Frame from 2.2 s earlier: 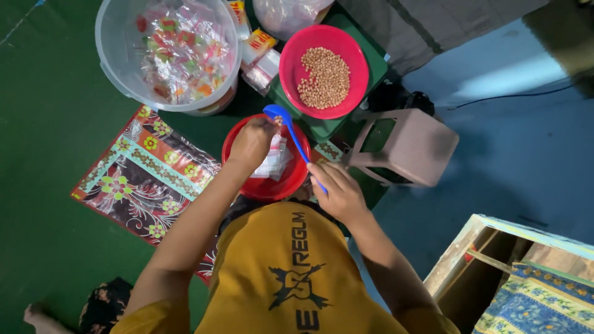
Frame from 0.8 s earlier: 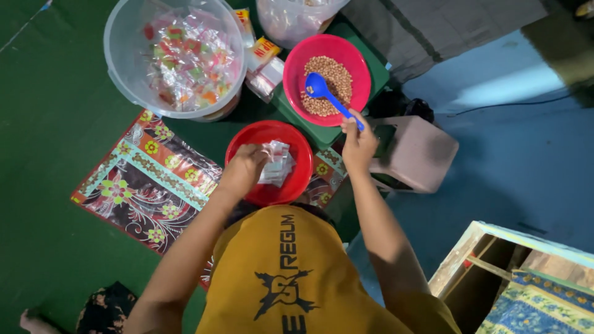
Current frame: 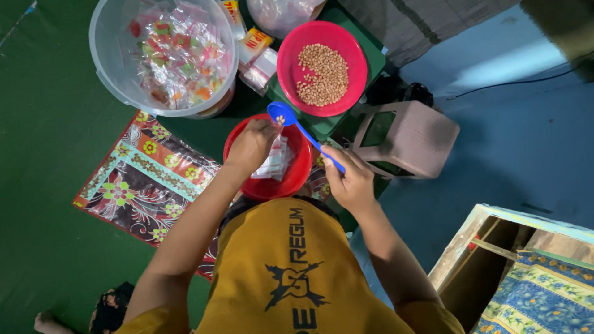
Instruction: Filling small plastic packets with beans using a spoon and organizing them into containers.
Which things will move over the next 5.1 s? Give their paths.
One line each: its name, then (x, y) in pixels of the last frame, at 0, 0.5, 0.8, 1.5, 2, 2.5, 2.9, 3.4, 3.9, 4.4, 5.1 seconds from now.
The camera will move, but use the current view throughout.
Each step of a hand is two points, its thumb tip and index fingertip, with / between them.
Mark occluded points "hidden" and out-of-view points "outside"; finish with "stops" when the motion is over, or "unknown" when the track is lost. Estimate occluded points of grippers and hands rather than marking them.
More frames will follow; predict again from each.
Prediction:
blue plastic spoon: (303, 132) (328, 116) (337, 108) (328, 67) stops
small clear zip packet: (277, 131) (274, 129) (270, 132) (301, 174) (301, 147) hidden hidden hidden hidden hidden hidden
left hand: (283, 136)/(280, 134) (279, 136)/(276, 134) (273, 137)/(274, 135) (301, 175)/(305, 175) (282, 181)/(279, 161) (251, 186)/(255, 173) (252, 166)/(254, 160) (254, 149)/(257, 148) (271, 152)/(270, 154) (271, 145)/(272, 143) (266, 142)/(265, 140)
right hand: (326, 158)/(320, 148) (360, 137)/(355, 127) (358, 127)/(356, 121) (309, 174)/(307, 175) (309, 139)/(304, 142) (310, 79)/(314, 72) (309, 174)/(309, 171) (329, 185)/(327, 182) (319, 188)/(318, 184) (301, 204)/(300, 200) (324, 211)/(324, 207)

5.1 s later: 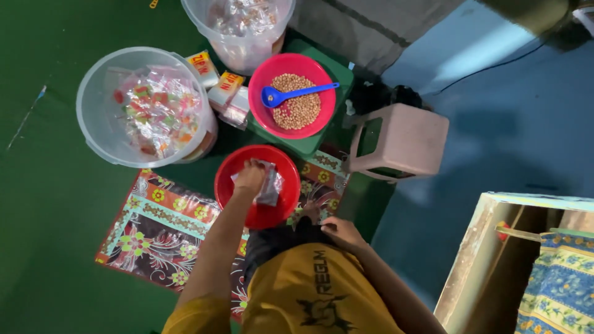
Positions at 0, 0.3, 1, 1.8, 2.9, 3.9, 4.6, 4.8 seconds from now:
small clear zip packet: hidden hidden hidden (258, 192) (259, 197) (280, 193) (254, 195) (251, 194)
left hand: (257, 172)/(257, 170) (253, 173)/(252, 176) (247, 180)/(248, 173) (249, 188)/(252, 189) (247, 193)/(246, 195) (281, 199)/(282, 205) (247, 212)/(251, 207) (245, 194)/(246, 196)
right hand: (320, 228)/(321, 224) (330, 226)/(329, 222) (295, 228)/(298, 222) (287, 198)/(286, 184) (275, 192)/(277, 187) (287, 198)/(286, 198) (257, 201)/(261, 199) (256, 197)/(259, 189)

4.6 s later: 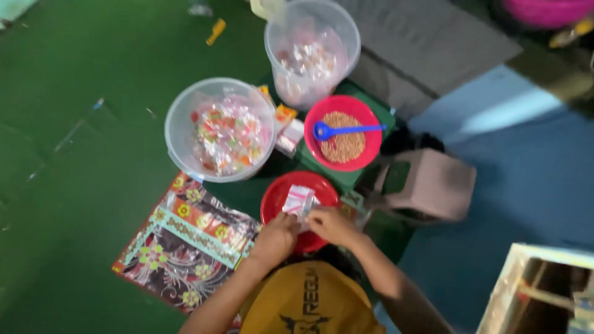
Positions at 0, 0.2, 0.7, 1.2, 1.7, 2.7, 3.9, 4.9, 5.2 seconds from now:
blue plastic spoon: (346, 130) (346, 130) (346, 130) (344, 128) (350, 144) (351, 151) (372, 156) (338, 187) (354, 166)
small clear zip packet: (303, 218) (303, 216) (313, 208) (304, 230) (299, 218) (297, 211) (305, 196) (303, 186) (302, 204)
left hand: (295, 234)/(298, 229) (299, 215)/(299, 217) (311, 210)/(311, 209) (300, 238)/(303, 231) (299, 224)/(299, 222) (300, 215)/(299, 213) (304, 200)/(302, 199) (309, 191)/(305, 189) (303, 208)/(305, 207)
right hand: (307, 224)/(310, 222) (305, 220)/(308, 213) (323, 187)/(323, 184) (361, 116)/(358, 125) (357, 150)/(353, 145) (368, 157)/(363, 151) (392, 167)/(387, 160) (353, 208)/(349, 199) (367, 180)/(366, 174)

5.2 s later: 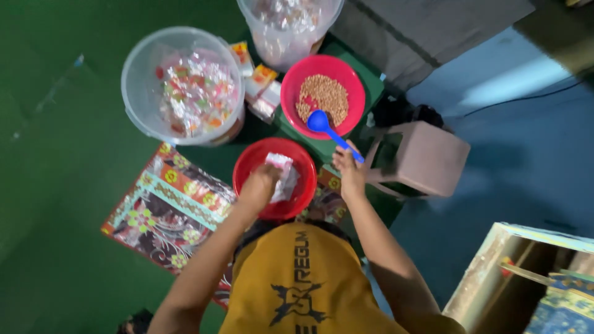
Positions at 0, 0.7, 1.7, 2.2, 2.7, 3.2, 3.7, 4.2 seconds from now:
blue plastic spoon: (335, 136) (332, 100) stops
small clear zip packet: (278, 173) (283, 196) hidden hidden hidden hidden hidden hidden
small clear zip packet: hidden hidden hidden (274, 184) (274, 186) (286, 179) (291, 190) (280, 197)
left hand: (278, 177)/(280, 177) (284, 201)/(284, 202) (274, 196)/(275, 181) (268, 185)/(266, 177) (271, 186)/(270, 185) (281, 180)/(278, 175) (295, 194)/(295, 192) (279, 200)/(281, 199)
right hand: (345, 151)/(345, 145) (285, 198)/(285, 198) (335, 208)/(335, 205) (338, 211)/(338, 207) (288, 203)/(300, 183) (297, 179)/(297, 174) (291, 191)/(300, 185) (284, 193)/(281, 192)

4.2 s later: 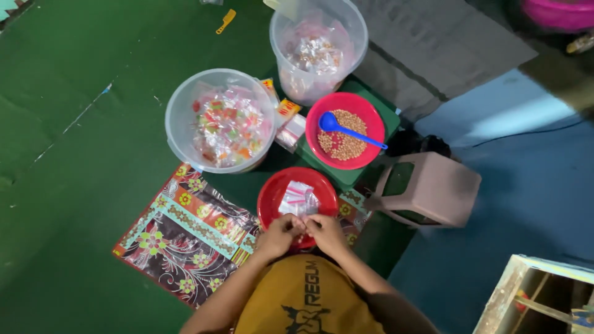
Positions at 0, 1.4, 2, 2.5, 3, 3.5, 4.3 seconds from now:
blue plastic spoon: (351, 133) (351, 133) (351, 133) (349, 129) (342, 131) (358, 145) (346, 177)
small clear zip packet: (303, 224) (315, 212) (289, 212) (301, 223) (308, 227) (298, 209) (306, 178)
left hand: (302, 227)/(303, 226) (315, 206)/(316, 206) (291, 218)/(289, 217) (303, 226)/(302, 225) (311, 233)/(309, 229) (299, 216)/(299, 212) (309, 184)/(307, 183)
right hand: (307, 220)/(303, 219) (325, 214)/(327, 211) (344, 167)/(352, 157) (379, 140)/(384, 138) (351, 141)/(348, 133) (382, 154)/(377, 148) (372, 193)/(370, 184)

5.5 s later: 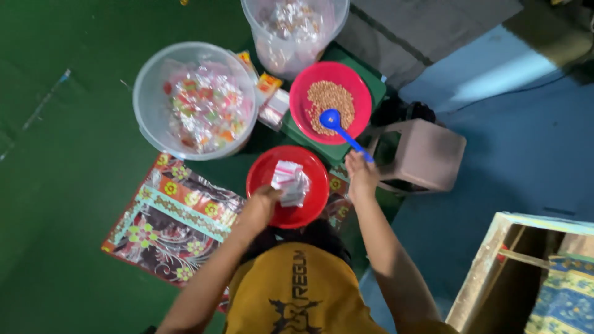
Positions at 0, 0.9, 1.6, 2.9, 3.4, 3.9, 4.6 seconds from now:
blue plastic spoon: (345, 135) (333, 125) stops
small clear zip packet: (281, 194) (314, 141) hidden hidden hidden hidden hidden
left hand: (278, 199)/(284, 196) (324, 141)/(323, 145) (280, 195)/(287, 185) (284, 195)/(285, 192) (284, 196)/(283, 190) (285, 193)/(285, 196) (283, 186)/(274, 194)
right hand: (357, 155)/(358, 152) (345, 179)/(351, 166) (334, 220)/(331, 224) unknown

